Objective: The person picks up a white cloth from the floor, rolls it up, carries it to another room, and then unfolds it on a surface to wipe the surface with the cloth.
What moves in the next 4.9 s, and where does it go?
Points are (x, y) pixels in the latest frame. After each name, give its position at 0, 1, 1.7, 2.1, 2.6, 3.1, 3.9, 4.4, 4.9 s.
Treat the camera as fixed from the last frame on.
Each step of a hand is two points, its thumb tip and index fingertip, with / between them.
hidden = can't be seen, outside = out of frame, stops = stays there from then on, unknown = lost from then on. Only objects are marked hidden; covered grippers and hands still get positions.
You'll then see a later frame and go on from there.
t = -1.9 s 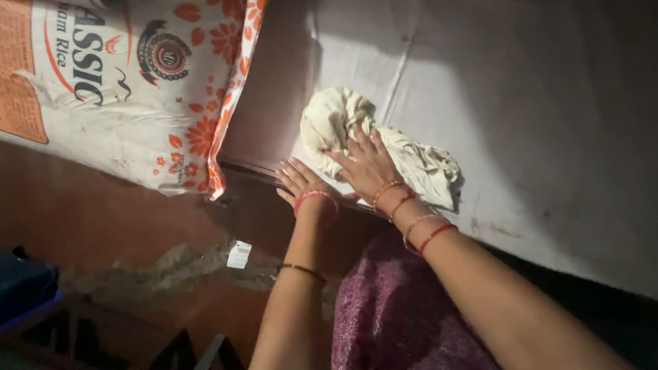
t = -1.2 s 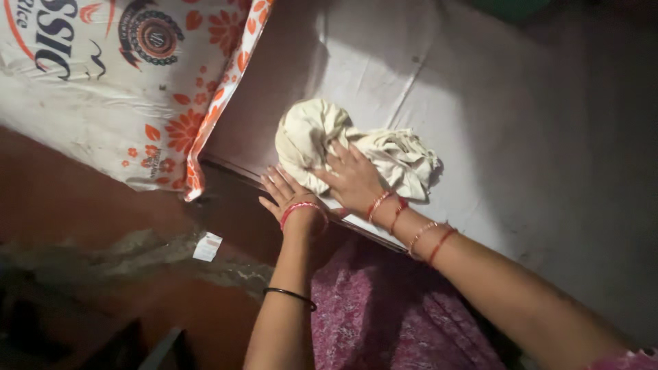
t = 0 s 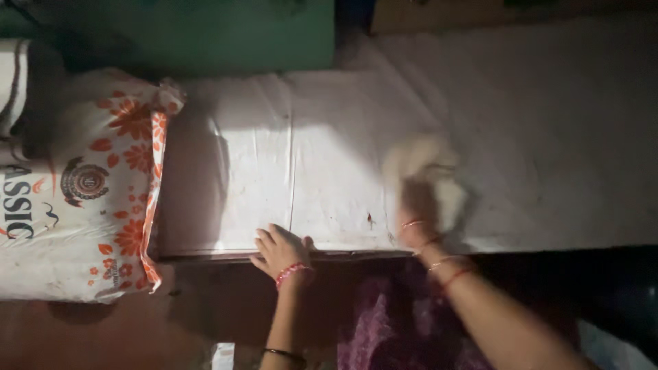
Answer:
white cloth: (430, 175) (650, 162) (428, 115) (497, 53) (579, 143) (485, 204) (502, 178) (500, 95) (610, 75)
left hand: (306, 239)/(268, 225) (462, 210)/(411, 168) (454, 214)/(403, 172) (458, 207)/(407, 165) (463, 211)/(413, 175) (424, 231)/(394, 203) (480, 229)/(466, 190) (485, 127)/(474, 104) (607, 117)/(611, 91)
right hand: (404, 196)/(406, 188) (606, 182)/(620, 163) (420, 114)/(415, 97) (516, 67)/(514, 64) (554, 171)/(562, 160) (508, 188)/(491, 193) (510, 224)/(516, 191) (530, 106)/(518, 89) (631, 105)/(621, 87)

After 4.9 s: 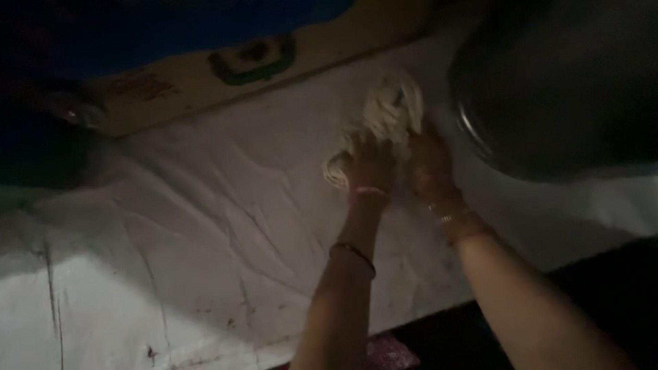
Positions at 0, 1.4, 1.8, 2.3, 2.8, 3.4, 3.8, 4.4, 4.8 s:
white cloth: (382, 121) (292, 248) (309, 241) (345, 182) (291, 145) (161, 225) (234, 289) (343, 320) (206, 340)
left hand: (386, 169)/(384, 139) (147, 307)/(149, 280) (247, 321)/(230, 280) (310, 233)/(311, 205) (238, 169)/(225, 148) (83, 310)/(47, 305) (183, 342)/(161, 338) outside outside
right hand: (415, 145)/(405, 126) (287, 282)/(277, 269) (308, 280)/(341, 244) (327, 200)/(359, 174) (236, 153)/(264, 110) (109, 280)/(85, 249) (195, 341)/(181, 333) outside/(321, 346) outside

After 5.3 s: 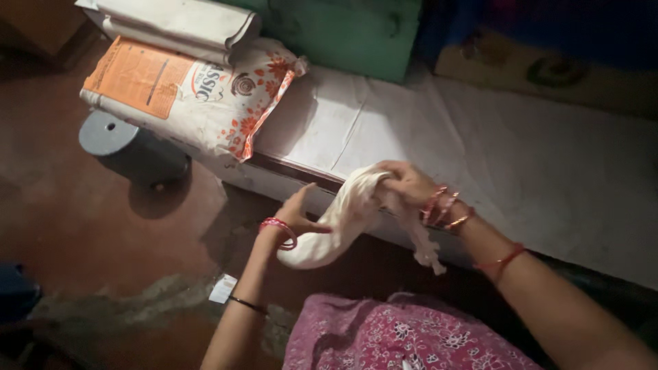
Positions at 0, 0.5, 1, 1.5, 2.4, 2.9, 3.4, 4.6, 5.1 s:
white cloth: (355, 206) (349, 182) (303, 192) (195, 210) (227, 108) stops
large dark plastic basin: outside outside outside outside outside outside outside (609, 174) outside
left hand: (330, 232)/(315, 182) (336, 182)/(335, 162) (271, 203)/(260, 197) (168, 199)/(164, 185) (306, 137)/(296, 131) (453, 245)/(449, 230) (538, 260)/(516, 237) (486, 258)/(477, 241) outside
right hand: (377, 180)/(370, 174) (381, 182)/(377, 162) (332, 209)/(322, 199) (252, 185)/(251, 176) (300, 154)/(303, 142) (471, 276)/(486, 263) (554, 297)/(578, 281) (544, 309)/(546, 275) outside

